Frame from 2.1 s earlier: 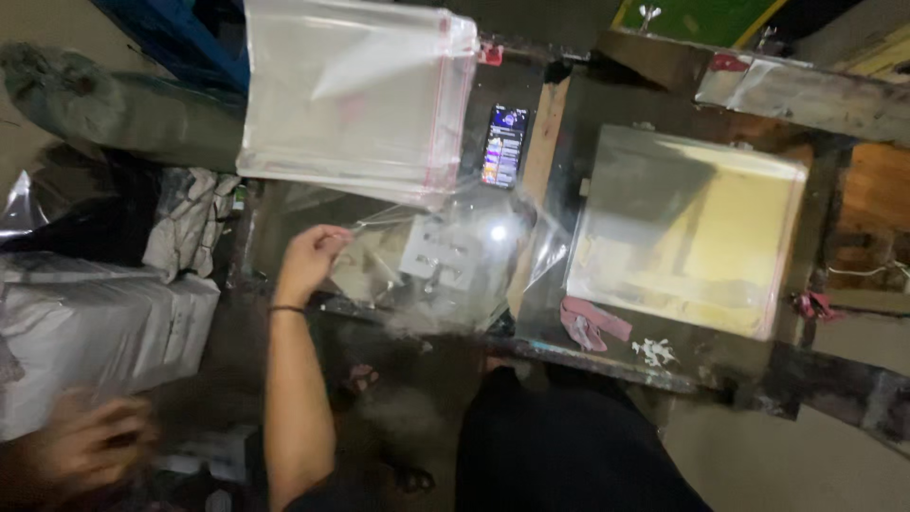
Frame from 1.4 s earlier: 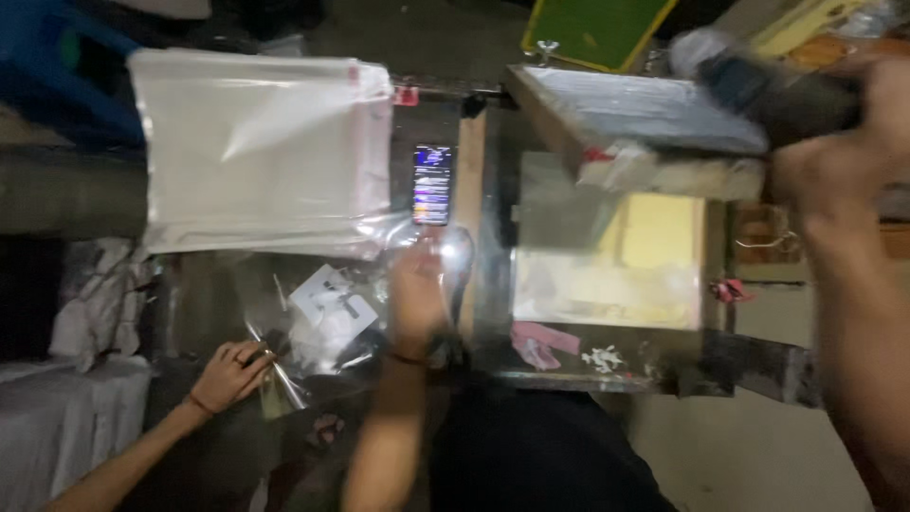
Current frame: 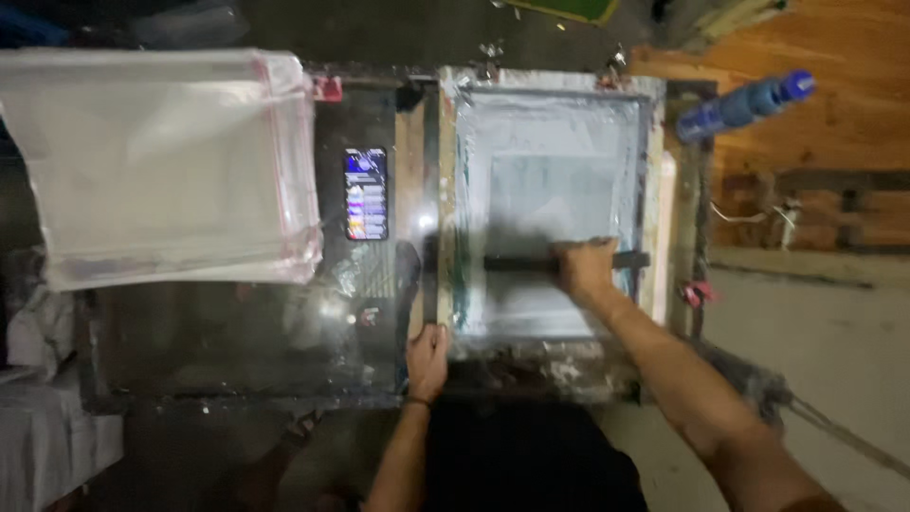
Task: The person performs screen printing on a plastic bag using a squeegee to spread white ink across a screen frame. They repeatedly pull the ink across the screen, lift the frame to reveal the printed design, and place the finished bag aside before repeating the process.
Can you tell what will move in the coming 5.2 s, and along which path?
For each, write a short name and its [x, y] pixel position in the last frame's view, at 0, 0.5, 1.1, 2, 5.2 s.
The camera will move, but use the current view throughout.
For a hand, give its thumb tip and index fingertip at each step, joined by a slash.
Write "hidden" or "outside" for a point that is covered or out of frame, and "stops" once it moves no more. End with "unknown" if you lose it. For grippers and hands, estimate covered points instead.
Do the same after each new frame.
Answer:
black squeegee: [567, 262] [572, 258] [794, 135] [856, 42] hidden
wooden screen printing frame: [552, 213] [555, 227] [693, 190] [691, 105] hidden
clear plastic bag: hidden hidden [580, 282] [507, 282] [224, 318]
left hand: [444, 330]/[446, 345] [433, 325]/[445, 318] [489, 217]/[480, 237] [403, 264]/[400, 258] [510, 327]/[496, 289]
right hand: [563, 274]/[559, 274] [551, 264]/[554, 271] [815, 122]/[831, 109] [873, 43]/outside unknown

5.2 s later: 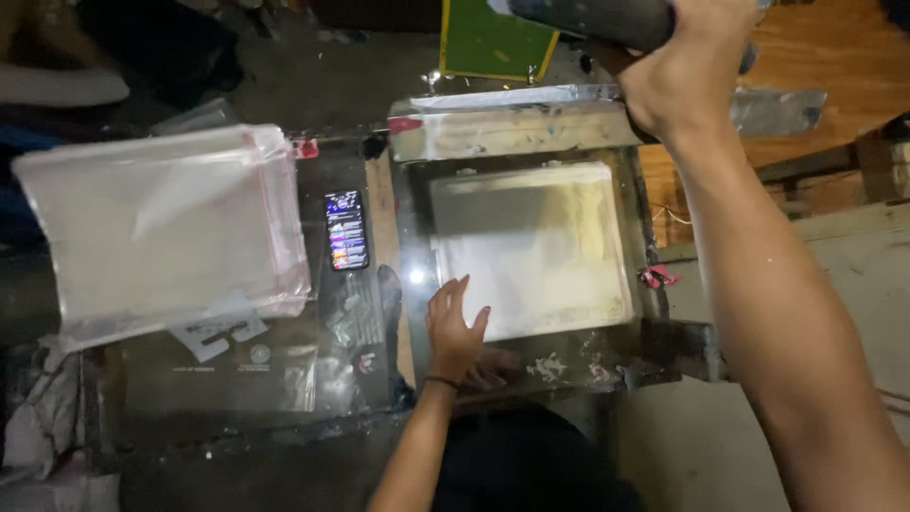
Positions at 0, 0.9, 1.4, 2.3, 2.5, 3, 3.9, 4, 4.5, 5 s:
black squeegee: hidden [617, 70] [618, 92] [517, 166] [563, 187] [490, 176] [482, 207] [486, 245] [539, 310] [512, 178]
wooden screen printing frame: hidden [563, 152] [566, 152] [508, 249] [509, 249] [510, 243] [511, 231] stops
left hand: [488, 326]/[471, 294] [464, 354]/[468, 316] [484, 345]/[466, 305] [426, 353]/[430, 366] [425, 353]/[433, 367] [425, 350]/[430, 370] [426, 347]/[431, 366] [425, 345]/[428, 359] [429, 342]/[436, 349] [428, 351]/[432, 372]

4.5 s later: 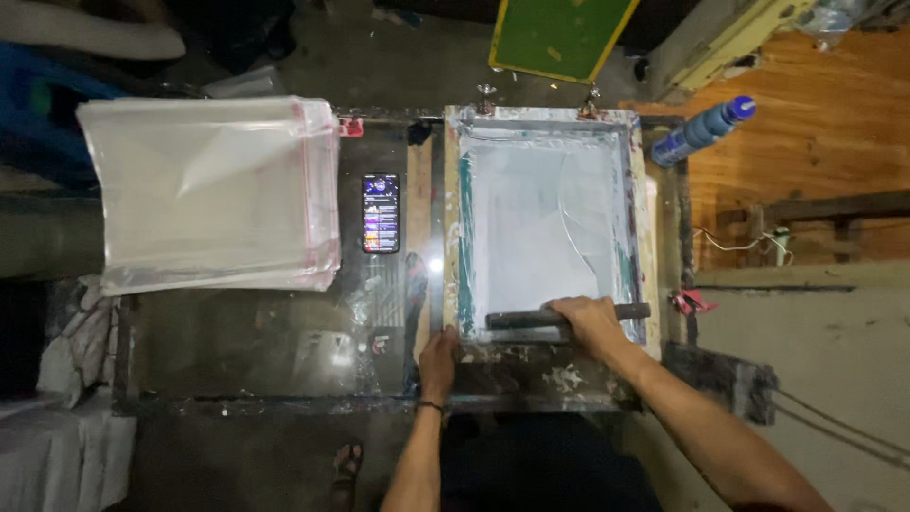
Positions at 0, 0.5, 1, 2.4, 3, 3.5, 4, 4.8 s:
black squeegee: [569, 316] [557, 178] [559, 320] [656, 165] [722, 32] [671, 122] [571, 173] [556, 314]
wooden screen printing frame: [549, 232] [549, 234] [540, 226] [603, 175] [650, 92] [595, 166] [547, 233] [535, 218]
clear plastic bag: hidden hidden hidden [562, 295] [519, 263] [322, 312] [298, 389] hidden
left hand: [453, 333]/[458, 340] [451, 342]/[452, 363] [449, 333]/[454, 347] [489, 318]/[485, 303] [417, 313]/[428, 294] [248, 382]/[207, 347] [451, 334]/[453, 337] [443, 327]/[445, 347]
right hand: [562, 320]/[549, 315] [549, 198]/[542, 183] [556, 326]/[543, 317] [664, 192]/[671, 143] [726, 34]/[739, 38] [688, 167]/[691, 99] [565, 190]/[560, 173] [554, 330]/[546, 310]

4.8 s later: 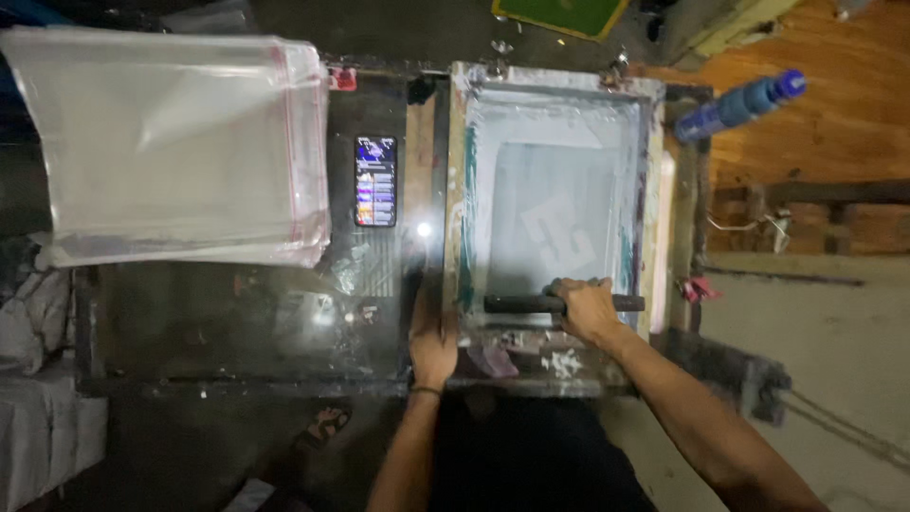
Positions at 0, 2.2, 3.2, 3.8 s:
black squeegee: [564, 303] [821, 25] [572, 214] [564, 260]
wooden screen printing frame: [552, 202] [674, 125] [557, 208] [552, 200]
clear plastic bag: hidden [289, 310] [220, 267] [220, 267]
left hand: [448, 317]/[449, 337] [195, 349]/[182, 339] [453, 317]/[458, 322] [449, 323]/[447, 338]
right hand: [561, 319]/[554, 298] [803, 83]/[816, 9] [572, 228]/[560, 220] [563, 283]/[555, 260]

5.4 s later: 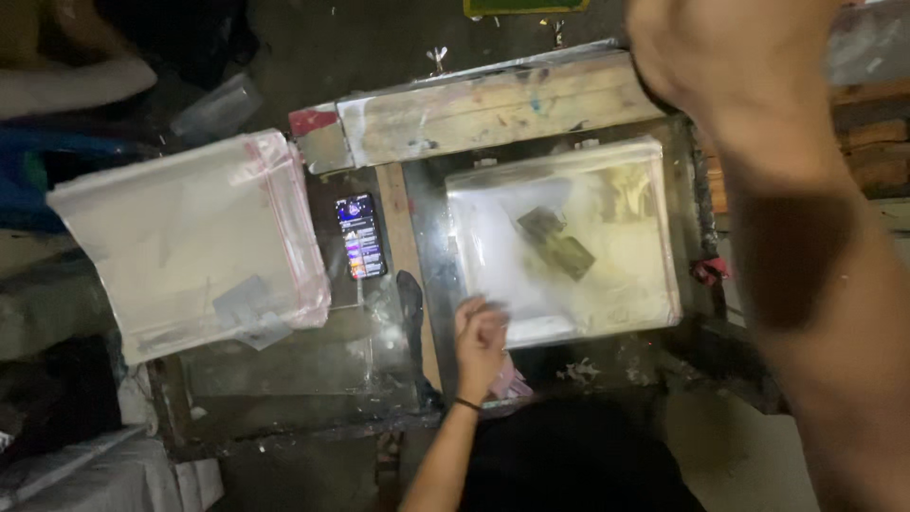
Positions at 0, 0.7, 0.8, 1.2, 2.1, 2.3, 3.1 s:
black squeegee: hidden hidden [601, 66] [627, 192] [548, 243] [558, 319] [550, 235]
wooden screen printing frame: hidden hidden [553, 186] [573, 240] [534, 233] [525, 234] [540, 230]
clear plastic bag: [562, 245] [437, 316] [415, 317] [308, 347] [254, 371] [254, 371] hidden
left hand: [503, 333]/[501, 325] [371, 363]/[374, 336] [350, 375]/[351, 347] [256, 398]/[252, 396] [451, 363]/[460, 377] [447, 363]/[460, 372] [444, 361]/[459, 358]

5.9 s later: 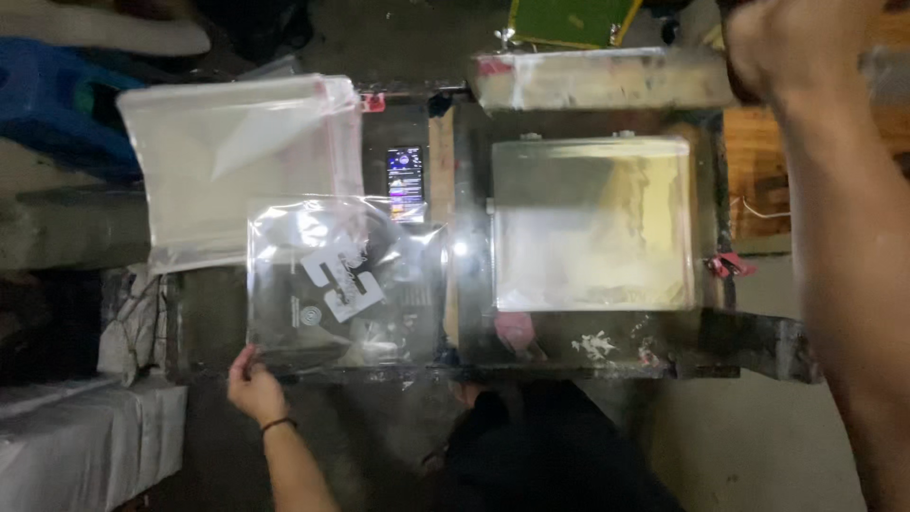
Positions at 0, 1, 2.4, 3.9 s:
black squeegee: hidden [575, 177] [623, 253] hidden
wooden screen printing frame: [654, 78] [573, 200] [601, 178] hidden
clear plastic bag: [593, 225] hidden hidden [436, 255]
left hand: [255, 375]/[252, 352] [474, 313]/[478, 321] [471, 304]/[484, 275] [361, 299]/[357, 275]
right hand: [783, 34]/[797, 18] [565, 190]/[551, 181] [648, 266]/[638, 242] unknown

